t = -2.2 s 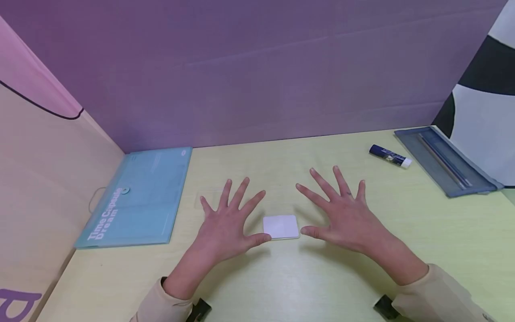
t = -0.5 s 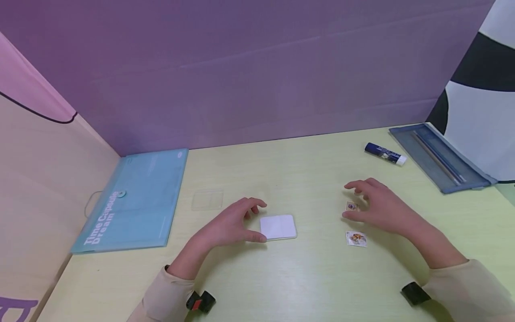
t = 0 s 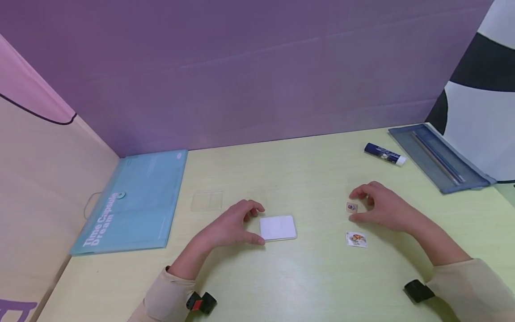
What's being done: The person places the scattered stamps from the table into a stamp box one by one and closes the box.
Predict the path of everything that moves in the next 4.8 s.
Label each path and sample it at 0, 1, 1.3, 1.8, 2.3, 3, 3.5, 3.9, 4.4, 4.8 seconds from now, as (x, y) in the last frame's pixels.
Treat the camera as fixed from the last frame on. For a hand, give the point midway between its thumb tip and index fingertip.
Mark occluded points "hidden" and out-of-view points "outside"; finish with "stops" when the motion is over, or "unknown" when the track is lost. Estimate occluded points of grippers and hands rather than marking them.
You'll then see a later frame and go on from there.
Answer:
small tan stamp: (352, 207) (352, 207) (353, 206) (351, 207) (349, 206) (349, 203) (348, 203) (343, 204) (332, 205) (322, 206)
right hand: (356, 206) (357, 205) (357, 206) (356, 206) (355, 204) (354, 200) (353, 198) (349, 199) (338, 200) (328, 202)

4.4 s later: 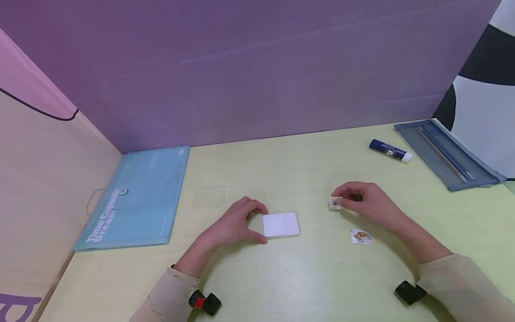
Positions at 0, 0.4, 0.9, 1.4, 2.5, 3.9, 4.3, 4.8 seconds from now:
small tan stamp: (336, 203) (325, 204) (315, 205) (304, 207) (290, 216) (290, 220) stops
right hand: (342, 198) (331, 200) (321, 201) (311, 203) (298, 211) (298, 215) (299, 211) (310, 209)

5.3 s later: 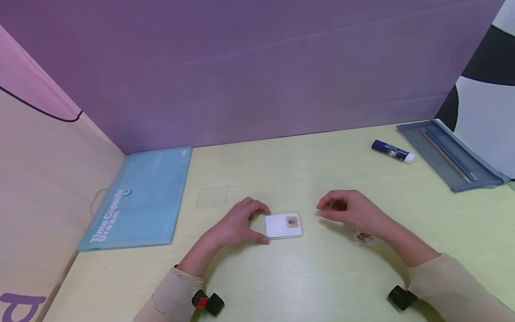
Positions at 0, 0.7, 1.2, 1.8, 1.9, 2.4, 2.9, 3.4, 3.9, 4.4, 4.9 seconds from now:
white stamp with orange picture: (364, 238) (364, 238) (364, 238) (363, 237) (363, 237) (364, 238) (362, 237) (361, 237) (360, 235) (357, 231) (348, 230)
right hand: (327, 211) (347, 214) (357, 220) (368, 229) (367, 230) (365, 235) (364, 234) (363, 233) (362, 228) (360, 224) (352, 223)

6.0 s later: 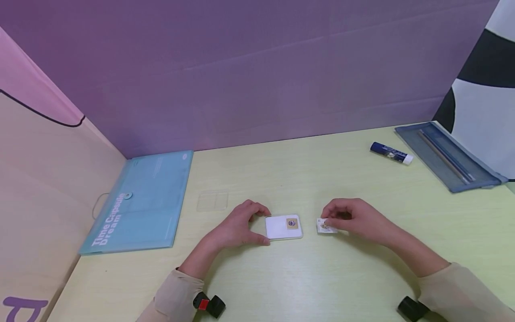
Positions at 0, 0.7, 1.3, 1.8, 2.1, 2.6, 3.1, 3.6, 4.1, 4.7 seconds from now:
white stamp with orange picture: (327, 225) (311, 224) (302, 222) (292, 222) (287, 223) (281, 224) stops
right hand: (332, 220) (316, 218) (307, 216) (298, 216) (294, 216) (289, 217) (286, 218) (286, 220) (283, 218) (285, 213)

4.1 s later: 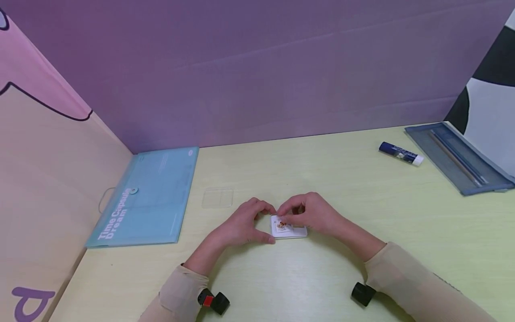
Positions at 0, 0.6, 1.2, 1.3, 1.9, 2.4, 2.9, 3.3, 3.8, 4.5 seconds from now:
left hand: (285, 225) (285, 225) (280, 216) (278, 214) (259, 197) (247, 191) (232, 188) (223, 188) (219, 191) (220, 197)
right hand: (289, 217) (290, 212) (286, 208) (284, 207) (275, 203) (265, 200) (258, 198) (252, 197) (247, 196) (246, 196)

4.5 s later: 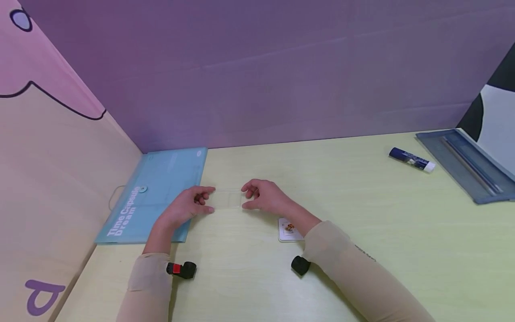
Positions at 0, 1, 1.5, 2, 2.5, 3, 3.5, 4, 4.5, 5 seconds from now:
clear plastic box lid: (227, 199) (231, 202) (231, 203) (233, 202) (235, 201) (243, 202) (255, 205) (269, 208) (282, 215) (293, 222)
left hand: (227, 198) (232, 203) (232, 202) (233, 201) (235, 200) (241, 200) (253, 203) (264, 207) (276, 213) (286, 220)
right hand: (254, 198) (254, 200) (255, 200) (256, 199) (259, 199) (266, 200) (279, 203) (292, 206) (306, 213) (316, 220)

